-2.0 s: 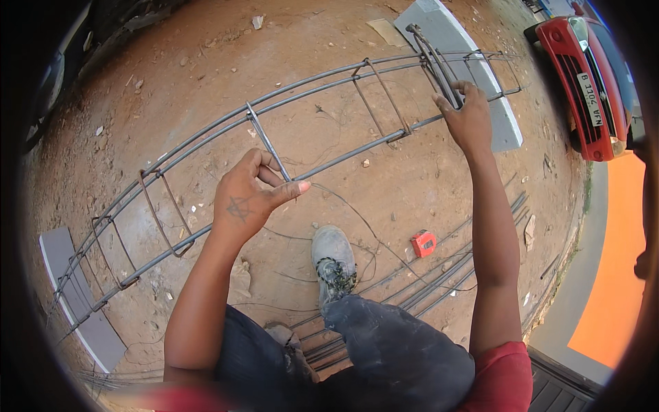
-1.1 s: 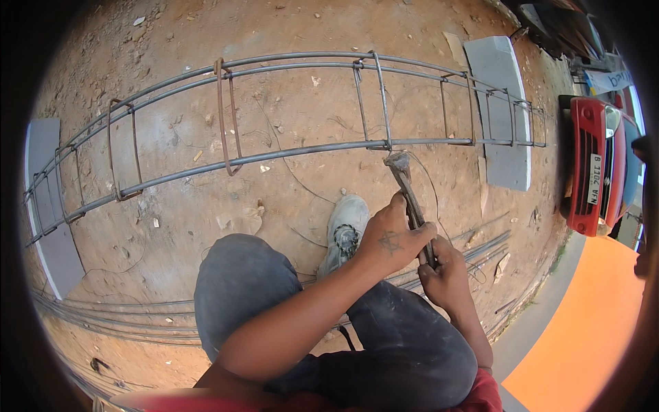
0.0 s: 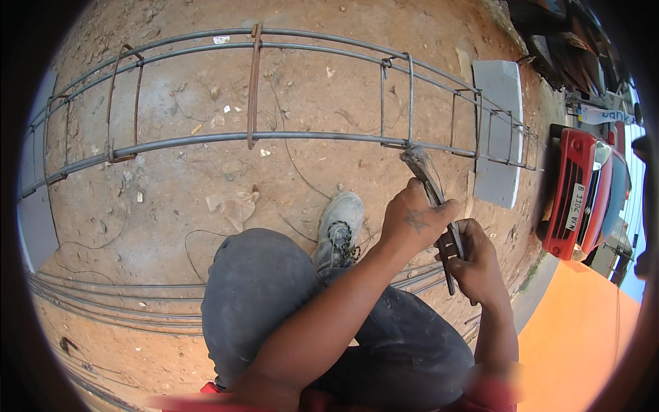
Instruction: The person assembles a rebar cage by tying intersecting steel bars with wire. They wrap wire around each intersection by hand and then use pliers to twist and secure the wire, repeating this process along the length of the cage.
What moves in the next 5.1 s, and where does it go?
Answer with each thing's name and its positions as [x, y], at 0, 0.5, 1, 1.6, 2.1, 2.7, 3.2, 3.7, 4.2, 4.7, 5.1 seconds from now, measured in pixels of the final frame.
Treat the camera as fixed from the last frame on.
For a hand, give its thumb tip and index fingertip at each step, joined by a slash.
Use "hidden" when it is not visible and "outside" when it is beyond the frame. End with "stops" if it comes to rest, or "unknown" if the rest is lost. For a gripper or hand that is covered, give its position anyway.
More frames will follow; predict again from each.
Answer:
steel pincer pliers: [441, 209] [418, 194] [400, 204] [430, 197] [427, 193] [421, 203] [425, 208] [424, 200] [429, 194] [419, 205] [417, 206]
left hand: [450, 207]/[424, 199] [429, 208]/[402, 194] [428, 188]/[418, 186] [438, 160]/[435, 172] [444, 169]/[430, 178] [437, 174]/[437, 183] [439, 178]/[427, 191] [440, 170]/[432, 182] [447, 168]/[439, 179] [438, 175]/[428, 182] [440, 178]/[432, 186]
right hand: [450, 258]/[444, 237] [406, 242]/[405, 241] [397, 252]/[388, 250] [457, 233]/[462, 213] [448, 227]/[443, 216] [434, 257]/[413, 250] [439, 274]/[423, 275] [441, 246]/[447, 224] [456, 232]/[452, 215] [429, 273]/[417, 271] [434, 274]/[404, 254]

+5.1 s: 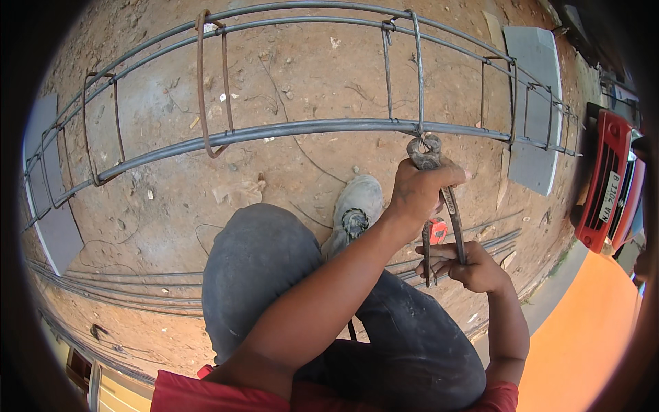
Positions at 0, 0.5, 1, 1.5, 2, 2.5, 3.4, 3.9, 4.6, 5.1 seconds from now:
long thin tie wire: hidden hidden hidden [426, 272] [435, 277] [449, 278] [474, 279] [466, 290] [473, 287] [447, 250]
left hand: [464, 171]/[453, 180] [456, 178]/[449, 186] [462, 179]/[443, 187] [464, 170]/[453, 179] [464, 160]/[456, 173] [456, 165]/[443, 181] [461, 167]/[448, 181] [468, 183]/[446, 194] [466, 177]/[459, 185] [460, 181]/[444, 192]
right hand: [452, 277]/[420, 251] [443, 288]/[416, 253] [443, 282]/[430, 276] [439, 242]/[470, 224] [459, 230]/[475, 213] [424, 230]/[433, 228] [423, 249]/[443, 233] [429, 275]/[426, 279] [432, 258]/[430, 263] [439, 256]/[426, 259]

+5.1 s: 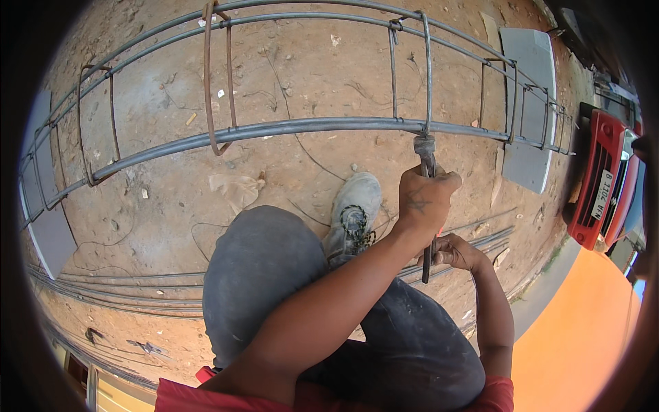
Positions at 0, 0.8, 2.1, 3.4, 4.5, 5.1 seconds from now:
steel pincer pliers: [427, 201] [423, 199] [388, 137] stops
long thin tie wire: [445, 247] [430, 278] [482, 236] [424, 196] [502, 186] [483, 180]
left hand: [460, 179]/[445, 190] [445, 171]/[425, 179] [461, 226]/[447, 224] [417, 201]/[410, 187] outside/[414, 7] outside
right hand: [437, 253]/[423, 256] [422, 257]/[405, 241] [492, 231]/[482, 240] [432, 207]/[433, 183] [426, 48]/[418, 44] [418, 46]/[412, 32]

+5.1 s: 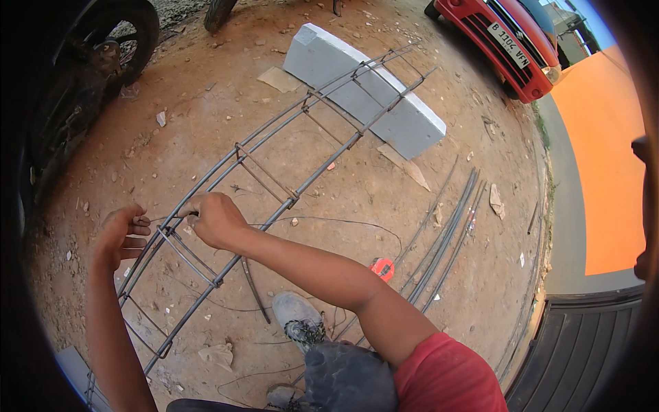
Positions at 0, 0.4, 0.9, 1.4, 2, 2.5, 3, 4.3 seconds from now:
long thin tie wire: [345, 220] [338, 219] [300, 220] [296, 224] [292, 210] [299, 206] [299, 204] [273, 204]
left hand: [138, 210]/[145, 221] [140, 211]/[145, 230] [149, 217]/[152, 232] [164, 255]/[158, 254] [166, 255]/[160, 257] [169, 255]/[162, 256] [161, 246]/[158, 246] [175, 246]/[160, 249]
right hand: [191, 220]/[184, 213] [200, 226]/[197, 221] [198, 221]/[197, 215] [193, 231]/[192, 228] [190, 230]/[187, 220] [193, 232]/[187, 223] [197, 229]/[189, 222] [198, 238]/[186, 232]

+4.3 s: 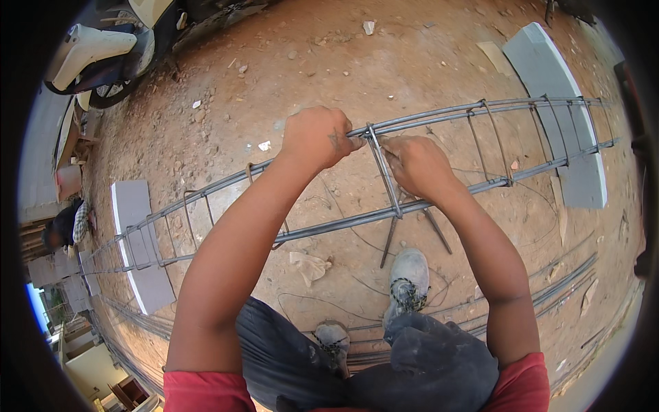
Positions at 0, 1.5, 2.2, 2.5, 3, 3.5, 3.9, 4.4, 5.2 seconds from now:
long thin tie wire: [484, 173] [480, 186] [481, 185] [482, 186] [482, 184] [491, 157] [493, 153] [484, 163] [387, 134]
left hand: [359, 150]/[337, 143] [374, 141]/[362, 125] [374, 132]/[358, 137] [371, 131]/[358, 134] [369, 128]/[358, 132] [371, 125]/[360, 135] [369, 131]/[359, 133] [368, 131]/[358, 133] [367, 126]/[364, 123]
right hand: [391, 156]/[379, 143] [395, 146]/[391, 140] [394, 145]/[391, 140] [393, 144]/[389, 141] [401, 149]/[394, 137] [393, 152]/[390, 149] [394, 155]/[396, 152] [395, 152]/[395, 146] [403, 139]/[391, 137]

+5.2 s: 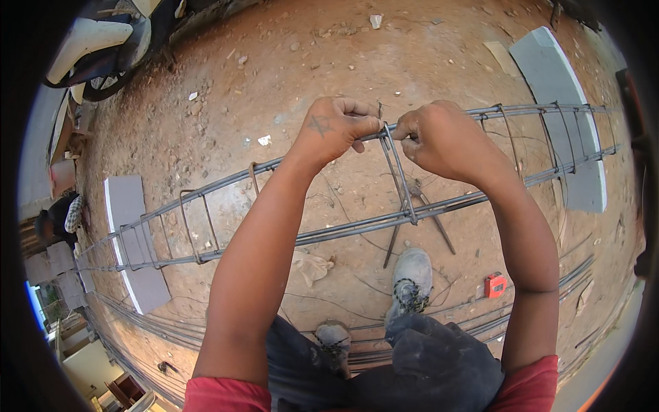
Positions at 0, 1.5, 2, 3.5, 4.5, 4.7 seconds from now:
long thin tie wire: [402, 134] [376, 60] [396, 56] [455, 63] [487, 88] [485, 85]
left hand: [381, 124]/[376, 121] [379, 124]/[373, 123] [372, 106]/[374, 120] [382, 109]/[387, 109] [327, 165]/[316, 142] [333, 167]/[320, 137]
right hand: [419, 141]/[406, 137] [372, 107]/[389, 111] [378, 109]/[388, 112] [385, 122]/[387, 113] [369, 113]/[383, 105] [369, 114]/[388, 103]

